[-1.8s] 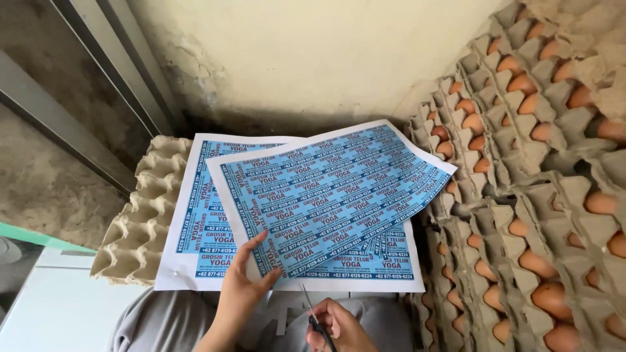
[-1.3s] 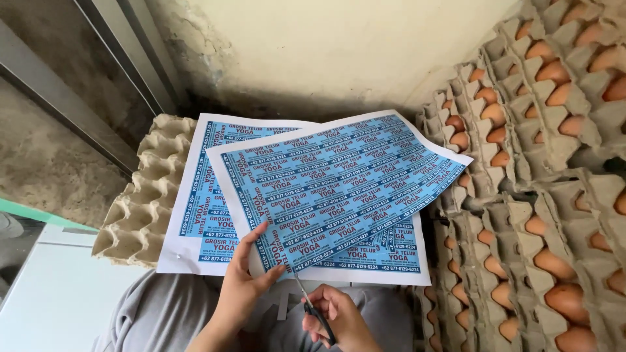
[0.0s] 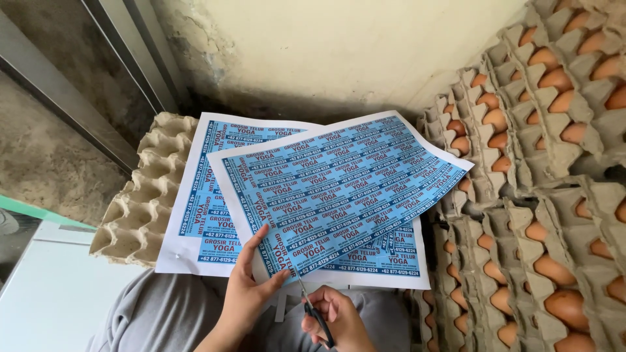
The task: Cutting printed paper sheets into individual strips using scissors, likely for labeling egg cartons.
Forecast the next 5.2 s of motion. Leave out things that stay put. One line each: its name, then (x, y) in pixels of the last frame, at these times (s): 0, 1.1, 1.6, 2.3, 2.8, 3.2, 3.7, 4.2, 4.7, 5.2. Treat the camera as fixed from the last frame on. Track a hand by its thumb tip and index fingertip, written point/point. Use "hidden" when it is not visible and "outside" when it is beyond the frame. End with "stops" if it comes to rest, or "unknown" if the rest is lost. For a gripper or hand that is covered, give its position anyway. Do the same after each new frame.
left hand: (289, 272)/(268, 227) (291, 272)/(270, 227) (285, 269)/(265, 225) (281, 270)/(266, 225) (281, 267)/(266, 225) (284, 271)/(270, 227) (284, 270)/(270, 227) (286, 273)/(271, 228) (287, 275)/(271, 230) (276, 266)/(266, 227)

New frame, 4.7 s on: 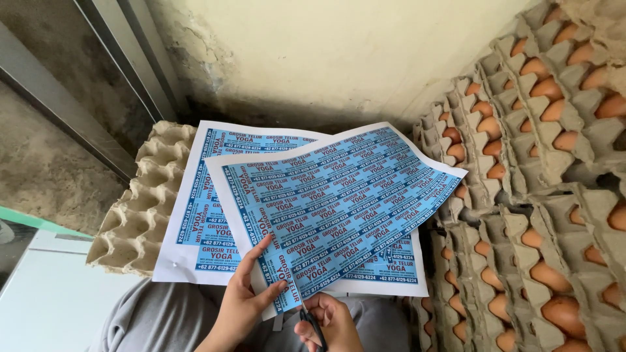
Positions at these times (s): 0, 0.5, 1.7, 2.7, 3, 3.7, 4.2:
left hand: (285, 283)/(269, 238) (274, 274)/(264, 235) (276, 275)/(267, 235) (279, 281)/(272, 238) (280, 283)/(273, 241) stops
right hand: (294, 321)/(298, 312) (289, 325)/(301, 310) (289, 321)/(294, 312) (293, 309)/(290, 302) (290, 320)/(289, 303) (291, 317)/(291, 311) (294, 320)/(295, 294)

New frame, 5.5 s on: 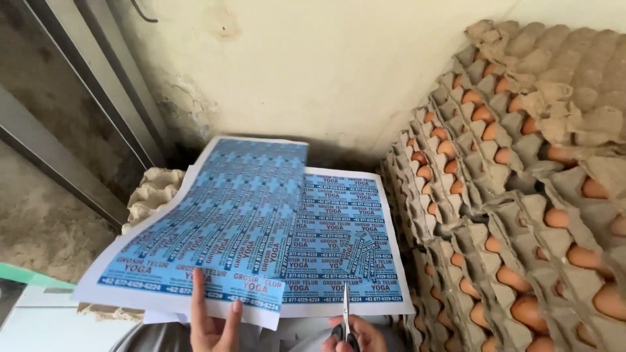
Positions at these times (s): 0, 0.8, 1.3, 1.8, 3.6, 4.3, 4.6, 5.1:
black-handled scissors: (345, 325) (346, 282) (375, 268) (386, 260) (372, 288) (363, 337) (331, 339) (327, 334)
blue printed label sheet: (225, 227) (250, 243) (265, 239) (269, 246) (270, 250) (269, 246) stops
left hand: (238, 302)/(196, 273) (317, 338)/(280, 296) (282, 326)/(299, 315) (224, 308)/(231, 294) outside/(324, 333) (308, 300)/(289, 288) (308, 300)/(294, 290) (304, 301)/(301, 296)
right hand: (337, 334)/(330, 322) (327, 292)/(339, 275) (354, 270)/(360, 255) (367, 264)/(371, 251) (350, 292)/(353, 280) (352, 342)/(354, 328) outside/(328, 340) (321, 350)/(323, 333)

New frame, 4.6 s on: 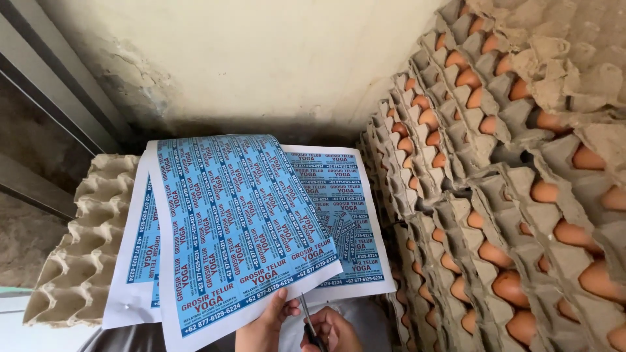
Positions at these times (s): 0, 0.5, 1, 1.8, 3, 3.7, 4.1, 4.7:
left hand: (283, 288)/(269, 278) (279, 289)/(277, 283) (277, 288)/(278, 285) (278, 289)/(281, 289) (281, 293)/(283, 296) (279, 293)/(280, 290) (271, 288)/(275, 297) (274, 290)/(276, 302)
right hand: (302, 343)/(307, 325) (298, 338)/(302, 319) (296, 336)/(301, 321) (295, 336)/(299, 319) (295, 335)/(296, 317) (291, 335)/(296, 318) (288, 338)/(295, 324) (288, 332)/(294, 321)

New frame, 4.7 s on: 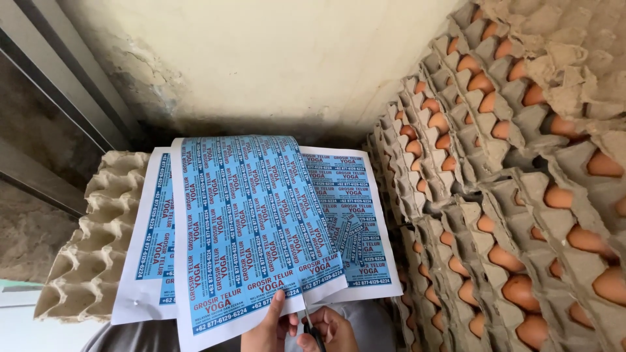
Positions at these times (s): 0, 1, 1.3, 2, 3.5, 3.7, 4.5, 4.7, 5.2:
black-handled scissors: (308, 325) (307, 323) (305, 321) (305, 320) hidden (346, 333) (354, 322) (350, 326) (330, 310)
small blue label piece with white margin: hidden hidden hidden hidden (318, 284) (318, 284) (327, 297) (313, 304) (273, 295)
left hand: (282, 290)/(283, 303) (284, 295)/(280, 295) (286, 295)/(269, 290) (285, 297)/(268, 293) (277, 294)/(266, 286) (281, 299)/(279, 298) unknown
right hand: (296, 333)/(301, 323) (295, 330)/(300, 323) (297, 327)/(299, 317) (294, 320)/(296, 315) unknown

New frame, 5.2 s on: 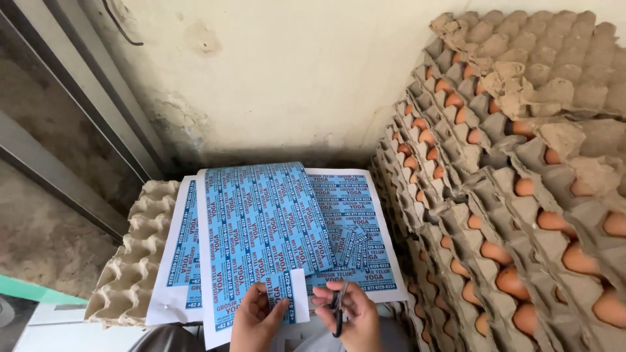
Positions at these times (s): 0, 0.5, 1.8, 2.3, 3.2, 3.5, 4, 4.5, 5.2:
black-handled scissors: (338, 307) (334, 285) (317, 314) (308, 322) stops
small blue label piece with white margin: (288, 297) (292, 287) (283, 265) (288, 269) stops
left hand: (287, 302)/(276, 295) (289, 293)/(261, 283) (292, 289)/(282, 262) (292, 293)/(286, 265) (294, 298)/(288, 269) stops
right hand: (317, 310)/(325, 288) (312, 294)/(320, 273) (310, 320)/(315, 311) (299, 335)/(305, 320) (300, 334)/(304, 321) (299, 335)/(305, 321) stops

